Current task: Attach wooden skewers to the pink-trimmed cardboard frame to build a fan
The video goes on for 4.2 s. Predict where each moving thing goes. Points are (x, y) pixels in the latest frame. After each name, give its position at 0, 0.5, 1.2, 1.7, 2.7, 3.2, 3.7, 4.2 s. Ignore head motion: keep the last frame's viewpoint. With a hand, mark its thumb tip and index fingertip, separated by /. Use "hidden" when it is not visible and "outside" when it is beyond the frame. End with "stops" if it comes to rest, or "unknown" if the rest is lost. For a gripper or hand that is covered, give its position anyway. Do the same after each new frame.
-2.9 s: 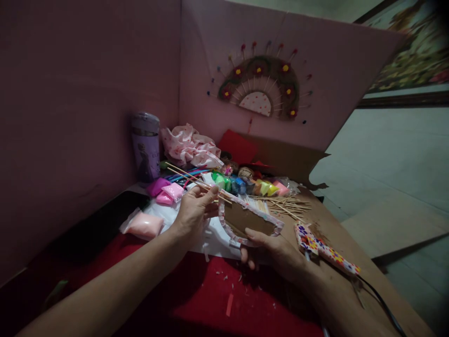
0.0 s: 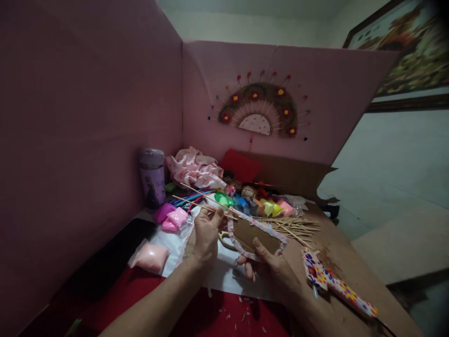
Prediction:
left hand: (227, 208)/(219, 213) (225, 208)/(219, 214) (230, 209)/(227, 211) (238, 216)/(236, 222) (236, 217)/(233, 225) (236, 217)/(233, 224) (237, 216)/(234, 224) (231, 212)/(231, 227)
right hand: (253, 238)/(240, 263) (254, 241)/(241, 265) (255, 237)/(241, 258) (254, 237)/(239, 253) (254, 238)/(241, 262) (256, 236)/(240, 259) (255, 237)/(239, 253) (253, 238)/(241, 251)

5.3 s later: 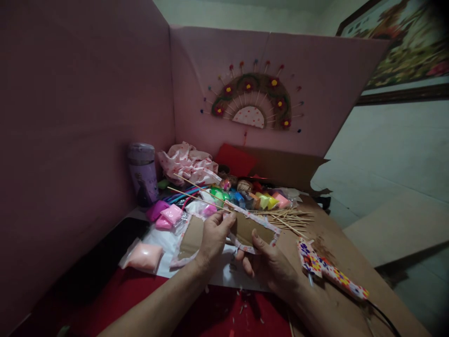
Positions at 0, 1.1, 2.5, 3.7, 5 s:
pink-trimmed cardboard semicircle: (251, 230) (251, 231) (250, 230) (238, 222) (261, 275)
wooden skewer: (197, 199) (197, 200) (197, 200) (190, 189) (241, 200)
floral hot glue gun: (323, 266) (323, 266) (323, 266) (319, 259) (286, 268)
left hand: (235, 213)/(236, 221) (235, 215)/(236, 221) (236, 215)/(235, 224) (228, 212)/(225, 215) (256, 249)/(260, 254)
right hand: (251, 229)/(237, 248) (250, 230)/(238, 255) (251, 230)/(238, 254) (330, 269)/(315, 254) (295, 274)/(281, 267)

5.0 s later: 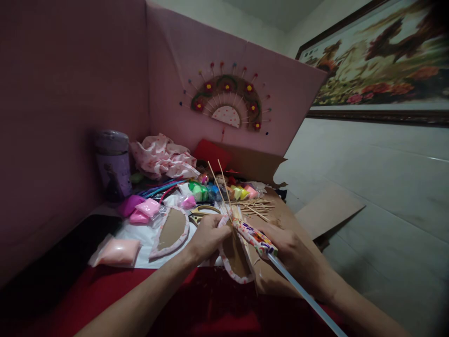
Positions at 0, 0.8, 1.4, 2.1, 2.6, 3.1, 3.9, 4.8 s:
right hand: (261, 244)/(251, 241) (262, 246)/(260, 251) (264, 249)/(261, 255) (265, 248)/(268, 260) (261, 245)/(265, 258) (259, 246)/(263, 255) (261, 245)/(258, 251) (260, 248)/(252, 249)

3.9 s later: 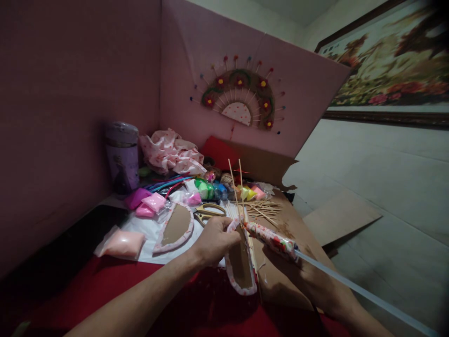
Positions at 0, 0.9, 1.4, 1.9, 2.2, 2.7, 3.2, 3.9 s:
wooden skewer: (234, 191) (236, 190) (238, 190) (243, 190) (245, 190) (244, 186) (240, 186) (238, 188)
floral hot glue gun: (273, 241) (271, 243) (276, 240) (279, 230) stops
right hand: (269, 250)/(265, 256) (268, 253)/(259, 253) (272, 255)/(265, 256) (271, 238)/(272, 253) (271, 240)/(279, 258) (275, 239)/(274, 255) (275, 236)/(275, 253) (272, 240)/(274, 258)

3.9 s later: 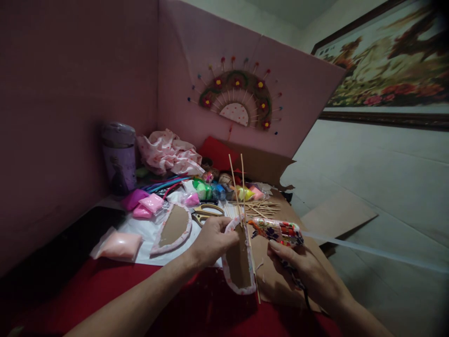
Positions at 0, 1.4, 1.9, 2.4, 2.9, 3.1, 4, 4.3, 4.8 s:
pink-trimmed cardboard semicircle: (239, 259) (236, 251) (232, 239) (241, 230) (228, 211) (230, 213) (231, 217) stops
wooden skewer: (235, 188) (229, 188) (217, 178) (208, 177) (203, 164) (207, 171) (208, 180) stops
floral hot glue gun: (278, 231) (293, 221) (273, 236) (276, 238) (279, 241) stops
left hand: (236, 238)/(236, 242) (234, 231)/(236, 235) (227, 220)/(227, 224) (229, 216)/(223, 223) (216, 197)/(219, 209) (220, 202)/(218, 214) (222, 206)/(217, 217) stops
right hand: (269, 240)/(272, 258) (283, 230)/(281, 236) (276, 244)/(272, 233) (258, 228)/(255, 236) (233, 215)/(234, 217) (233, 216)/(233, 218) (236, 218)/(236, 222) stops

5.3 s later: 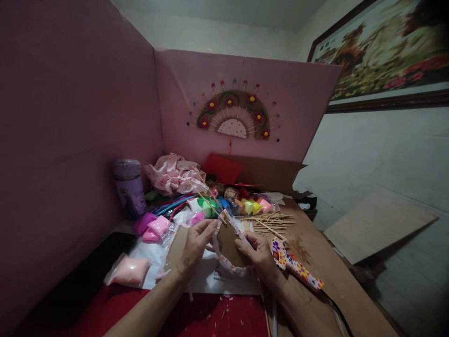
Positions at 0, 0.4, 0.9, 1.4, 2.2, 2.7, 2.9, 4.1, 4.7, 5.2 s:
pink-trimmed cardboard semicircle: (230, 243) (226, 249) (227, 249) (227, 250) (227, 250) (227, 249) (227, 249) (236, 268) (237, 271) (238, 272)
wooden skewer: (203, 199) (194, 207) (194, 206) (194, 207) (193, 209) (193, 209) (193, 210) (209, 214) stops
left hand: (218, 223)/(221, 229) (214, 220)/(215, 226) (214, 221)/(213, 224) (215, 220)/(213, 224) (213, 222)/(211, 226) (213, 221)/(211, 226) (213, 222)/(211, 226) (226, 230)/(224, 233) stops
right hand: (236, 241)/(238, 249) (233, 247)/(234, 253) (231, 247)/(233, 253) (231, 247)/(230, 252) (231, 246)/(231, 252) (232, 245)/(233, 253) (232, 246)/(233, 254) (230, 246)/(230, 247) stops

